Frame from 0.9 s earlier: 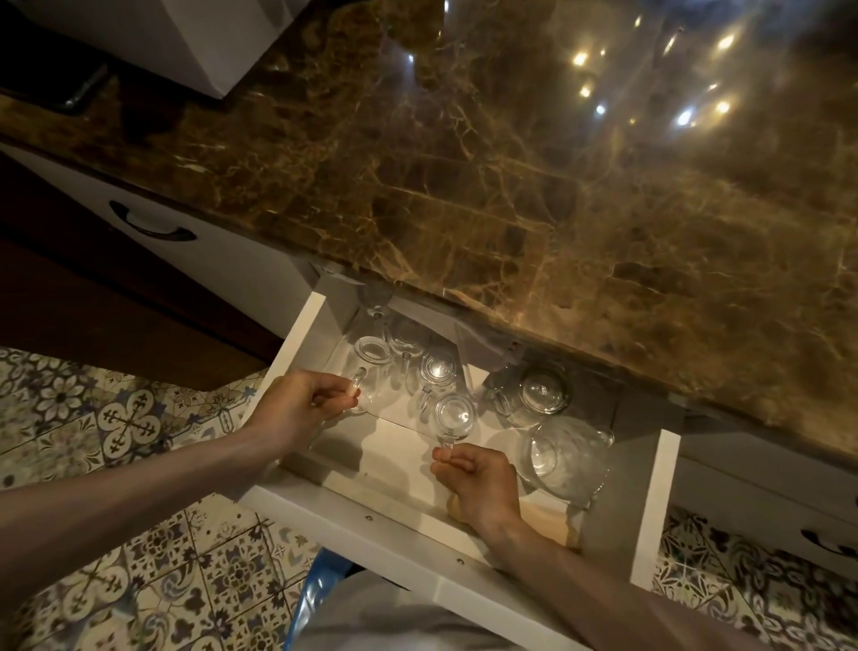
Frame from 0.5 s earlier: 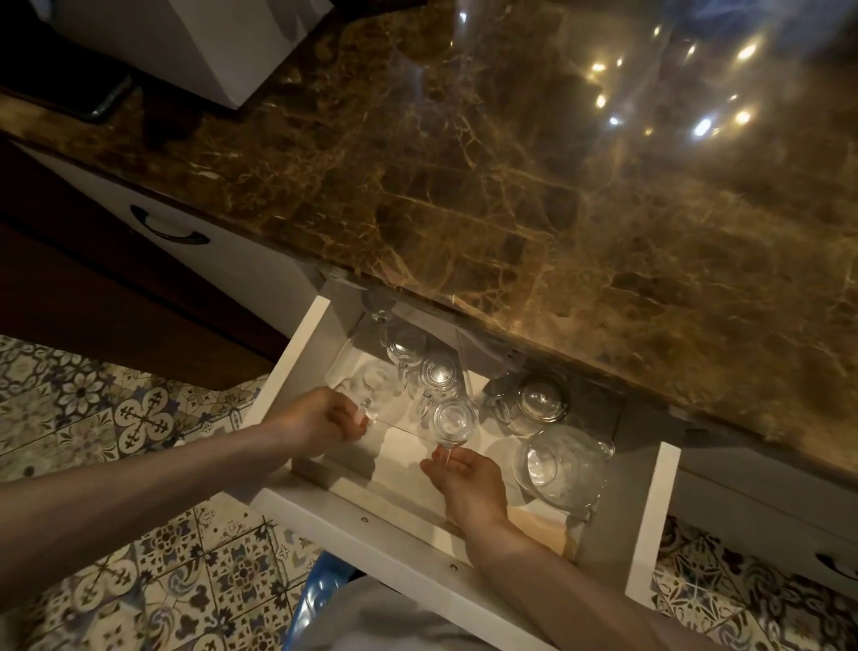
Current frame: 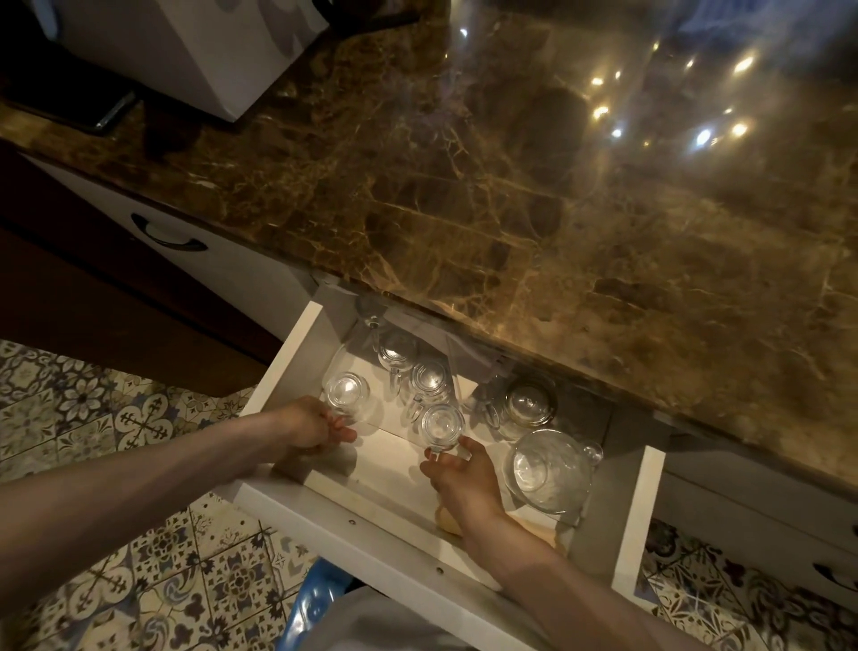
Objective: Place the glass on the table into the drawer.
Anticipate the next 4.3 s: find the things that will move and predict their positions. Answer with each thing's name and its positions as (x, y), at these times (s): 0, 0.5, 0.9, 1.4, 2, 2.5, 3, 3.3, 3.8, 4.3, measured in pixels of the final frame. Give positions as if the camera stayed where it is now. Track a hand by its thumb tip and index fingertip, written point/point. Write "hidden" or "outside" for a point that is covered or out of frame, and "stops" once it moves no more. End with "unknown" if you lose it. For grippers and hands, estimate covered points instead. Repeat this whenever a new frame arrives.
white drawer with black handle: (440, 459) (440, 459) (440, 459) (440, 459) (440, 459) (440, 459) (440, 464) (453, 447) (454, 394) (474, 367)
left hand: (346, 430)/(354, 432) (360, 438)/(364, 430) (366, 427)/(363, 427) (343, 397)/(349, 424) (409, 316)/(418, 278) (494, 244)/(466, 188) (492, 245)/(470, 186) (492, 244)/(469, 186) (492, 242)/(467, 184) (494, 239)/(470, 179)
right hand: (421, 466)/(453, 436) (419, 467)/(449, 435) (422, 463)/(445, 441) (427, 457)/(451, 443) (420, 491)/(413, 467) (362, 602)/(349, 594) (378, 583)/(359, 570) (390, 558)/(379, 534) (443, 450)/(435, 435) (467, 385)/(456, 376)

